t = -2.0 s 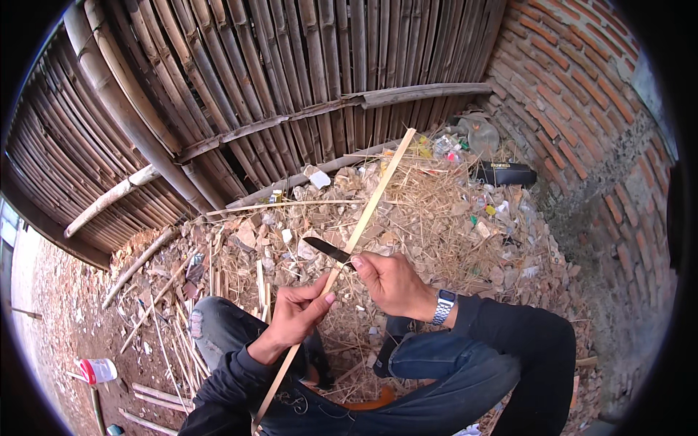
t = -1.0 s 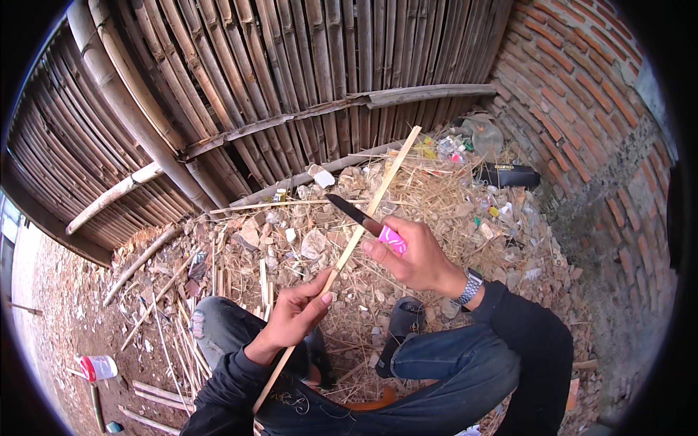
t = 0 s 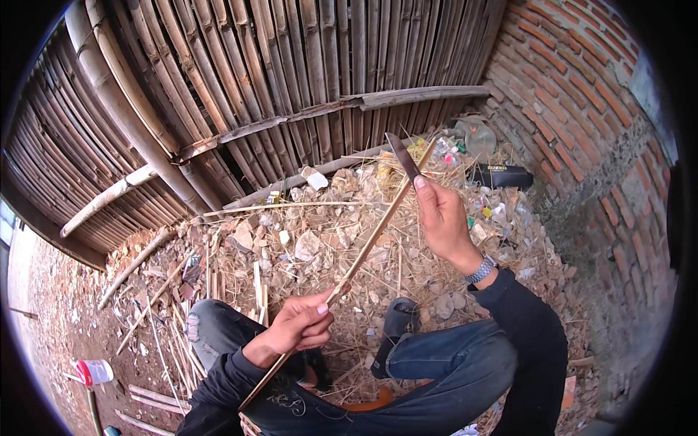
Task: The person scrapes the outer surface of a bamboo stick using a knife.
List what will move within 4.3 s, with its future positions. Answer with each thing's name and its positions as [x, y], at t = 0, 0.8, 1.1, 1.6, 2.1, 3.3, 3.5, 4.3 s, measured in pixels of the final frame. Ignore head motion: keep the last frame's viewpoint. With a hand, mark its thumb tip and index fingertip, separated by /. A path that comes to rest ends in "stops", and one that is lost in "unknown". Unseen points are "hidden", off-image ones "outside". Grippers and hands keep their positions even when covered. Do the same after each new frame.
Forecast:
long thin bamboo strip: [349, 276] [337, 265] [340, 274] [334, 273] [332, 277] [313, 273] [321, 262] [361, 278]
knife with pink handle: [414, 174] [363, 232] [345, 265] [382, 201] [356, 238] [333, 318] [366, 232] [439, 176]
left hand: [323, 308]/[346, 288] [325, 302]/[330, 269] [333, 303]/[328, 272] [319, 303]/[330, 271] [327, 301]/[337, 269] [321, 286]/[313, 253] [318, 296]/[317, 260] [326, 316]/[352, 294]
right hand: [419, 180]/[419, 211] [357, 242]/[367, 266] [349, 275]/[361, 278] [389, 203]/[399, 221] [364, 241]/[378, 262] [345, 314]/[352, 313] [357, 253]/[370, 255] [404, 202]/[422, 196]

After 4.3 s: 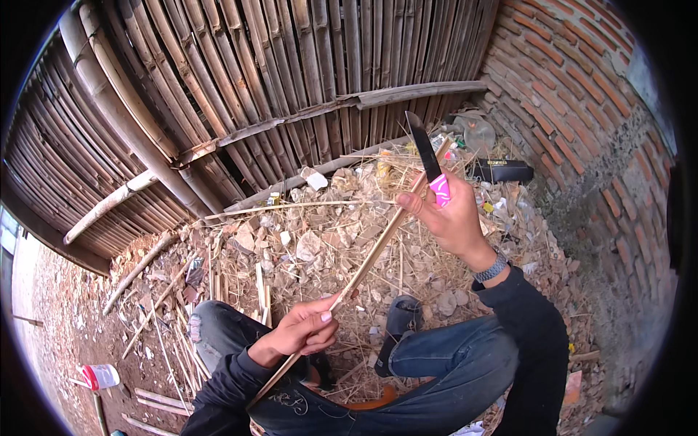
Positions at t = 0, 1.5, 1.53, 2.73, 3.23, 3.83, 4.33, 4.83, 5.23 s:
long thin bamboo strip: [358, 276] [346, 285] [346, 285] [349, 284] [348, 285] [329, 284] [386, 274] [435, 317] [404, 334]
knife with pink handle: [433, 172] [408, 198] [401, 204] [453, 161] [453, 175] [394, 206] [485, 148] [596, 217] [490, 283]
left hand: [325, 314]/[350, 292] [322, 304]/[328, 335] [322, 303]/[328, 335] [319, 311]/[297, 332] [318, 312]/[298, 334] [314, 296]/[303, 321] [338, 332]/[353, 330] [315, 353]/[318, 355] [310, 384]/[311, 382]
right hand: [398, 199]/[417, 193] [391, 213]/[407, 225] [385, 221]/[403, 232] [427, 167]/[434, 194] [422, 194]/[427, 197] [372, 229]/[382, 231] [461, 154]/[459, 168] [588, 210]/[573, 210] [503, 289]/[492, 299]

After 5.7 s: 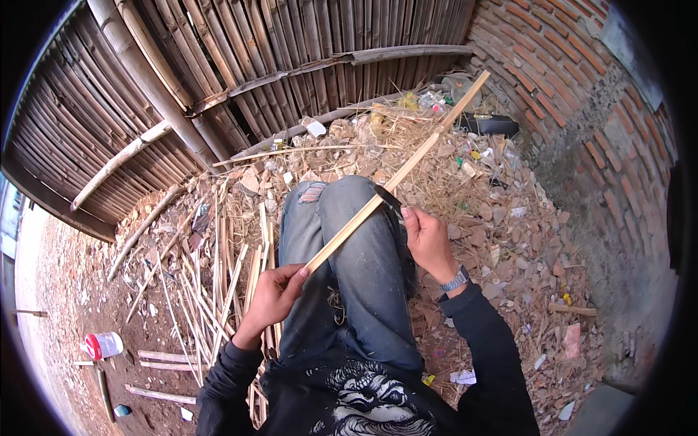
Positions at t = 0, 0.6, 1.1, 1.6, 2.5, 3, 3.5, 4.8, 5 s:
long thin bamboo strip: [365, 211] [374, 203] [378, 190] [381, 184] [368, 188] [367, 188] [373, 178] [307, 230] [327, 231]
knife with pink handle: [399, 209] [426, 157] [401, 166] [357, 225] [389, 160] [391, 148] [357, 206] [461, 151] [462, 135]
left hand: [305, 273]/[310, 273] [321, 264]/[325, 270] [336, 248]/[334, 250] [333, 247]/[336, 251] [323, 265]/[335, 275] [315, 275]/[328, 285] [322, 264]/[336, 273] [256, 257]/[248, 228] [287, 268]/[292, 251]
right hand: [411, 204]/[414, 217] [418, 167]/[421, 187] [413, 167]/[415, 185] [374, 213]/[385, 226] [400, 155]/[407, 174] [400, 138]/[404, 156] [369, 200]/[385, 212] [447, 179]/[452, 167] [450, 154]/[459, 147]

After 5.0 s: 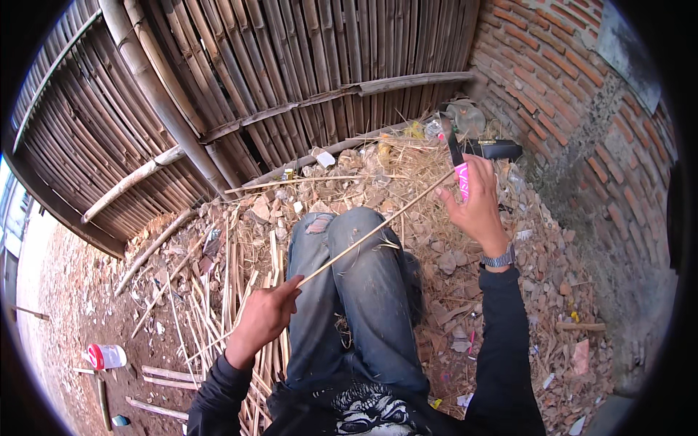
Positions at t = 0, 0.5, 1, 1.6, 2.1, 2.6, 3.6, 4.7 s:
long thin bamboo strip: [333, 261] [370, 255] [362, 260] [358, 266] [346, 277] [363, 258] [358, 262] [373, 260]
knife with pink handle: [459, 166] [379, 276] [418, 190] [376, 252] [469, 161] [371, 277] [396, 238] [434, 204]
left hand: [295, 295]/[299, 279] [347, 300]/[352, 305] [331, 315]/[332, 317] [319, 331]/[321, 333] [296, 350]/[300, 356] [336, 301]/[330, 302] [323, 320]/[327, 325] [332, 309]/[331, 304]
right hand: [448, 184]/[457, 177] [382, 276]/[400, 278] [407, 207]/[425, 225] [375, 254]/[396, 261] [466, 165]/[472, 194] [365, 284]/[393, 288] [394, 237]/[413, 257] [424, 198]/[421, 210]

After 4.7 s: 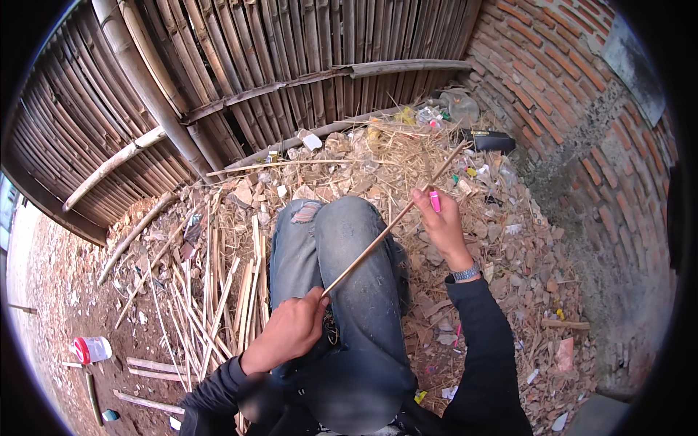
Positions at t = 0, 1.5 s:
long thin bamboo strip: [365, 253] [345, 247]
knife with pink handle: [433, 196] [387, 207]
left hand: [321, 305]/[320, 299] [276, 337]/[280, 316]
right hand: [422, 189]/[418, 201] [396, 200]/[414, 218]

